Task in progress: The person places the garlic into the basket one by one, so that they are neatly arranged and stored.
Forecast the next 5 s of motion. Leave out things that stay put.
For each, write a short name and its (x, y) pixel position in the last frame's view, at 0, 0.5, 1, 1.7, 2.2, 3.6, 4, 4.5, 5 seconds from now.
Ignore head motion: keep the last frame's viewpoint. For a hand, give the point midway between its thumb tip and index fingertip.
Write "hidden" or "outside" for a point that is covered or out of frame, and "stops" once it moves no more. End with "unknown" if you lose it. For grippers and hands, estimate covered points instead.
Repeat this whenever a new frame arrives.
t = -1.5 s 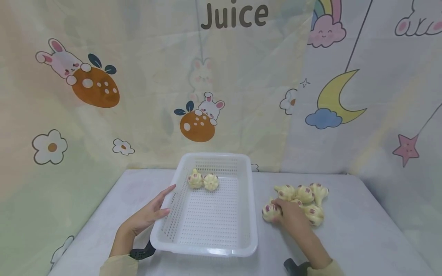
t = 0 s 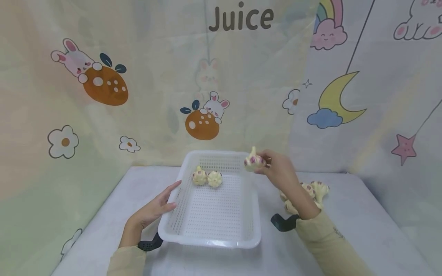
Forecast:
garlic bulb: (253, 162) (230, 160) (228, 171) (228, 178) (228, 179) (229, 182) (228, 189) (226, 193) (221, 197)
right hand: (258, 165) (234, 162) (232, 173) (233, 179) (232, 179) (234, 181) (231, 187) (229, 189) (225, 195)

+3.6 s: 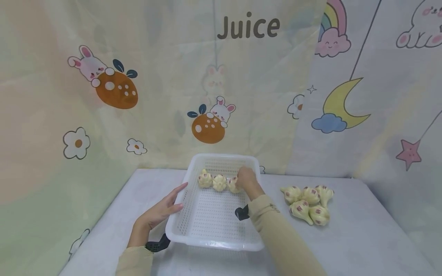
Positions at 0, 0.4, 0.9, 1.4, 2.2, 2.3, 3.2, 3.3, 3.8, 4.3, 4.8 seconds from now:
garlic bulb: (234, 185) (233, 192) (231, 196) (227, 199) (208, 200) (208, 199) (205, 197) stops
right hand: (239, 184) (237, 190) (234, 192) (231, 197) (212, 198) stops

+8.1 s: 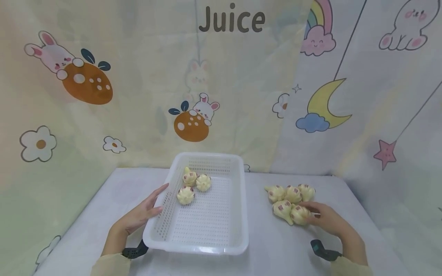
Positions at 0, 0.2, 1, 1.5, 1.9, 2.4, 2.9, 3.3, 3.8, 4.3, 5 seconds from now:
garlic bulb: (300, 215) (300, 215) (299, 216) (299, 217) (298, 218) (302, 215) (303, 207) (298, 198) (283, 193) (267, 192) (239, 195)
right hand: (304, 214) (303, 214) (300, 215) (300, 217) (301, 217) (305, 215) (306, 206) (301, 198) (287, 195) (271, 193) (243, 197)

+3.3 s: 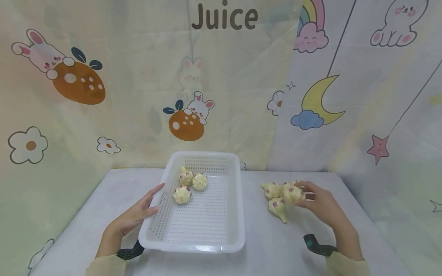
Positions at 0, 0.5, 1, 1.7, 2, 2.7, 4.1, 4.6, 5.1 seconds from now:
garlic bulb: (294, 195) (279, 190) (263, 189) (235, 193) (224, 188) (211, 179) (202, 199) stops
right hand: (296, 195) (283, 192) (267, 191) (239, 195) (227, 189) (214, 180) (208, 200) (206, 197) (206, 197)

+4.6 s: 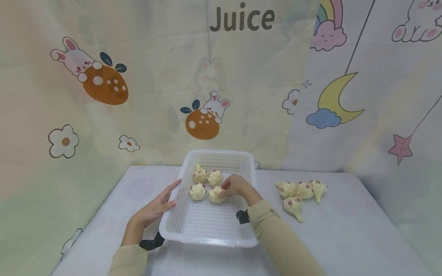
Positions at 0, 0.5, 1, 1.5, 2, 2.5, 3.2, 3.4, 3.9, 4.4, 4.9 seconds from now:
garlic bulb: (318, 189) (318, 189) (318, 189) (318, 189) (318, 189) (317, 189) (322, 191) (323, 193) (328, 198) (331, 206) (330, 211)
right hand: (222, 194) (221, 194) (222, 181) (263, 173) (320, 179) (324, 183) (326, 187) (327, 188) (335, 192) (336, 202) (338, 205)

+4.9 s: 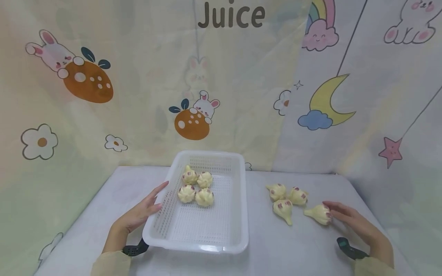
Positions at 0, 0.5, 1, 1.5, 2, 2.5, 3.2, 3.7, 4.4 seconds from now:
garlic bulb: (320, 214) (319, 219) (317, 220) (315, 223) (314, 223) (311, 215) (295, 197) (280, 187) (232, 189)
right hand: (329, 208) (325, 213) (321, 217) (319, 222) (319, 222) (316, 215) (299, 196) (285, 187) (236, 190)

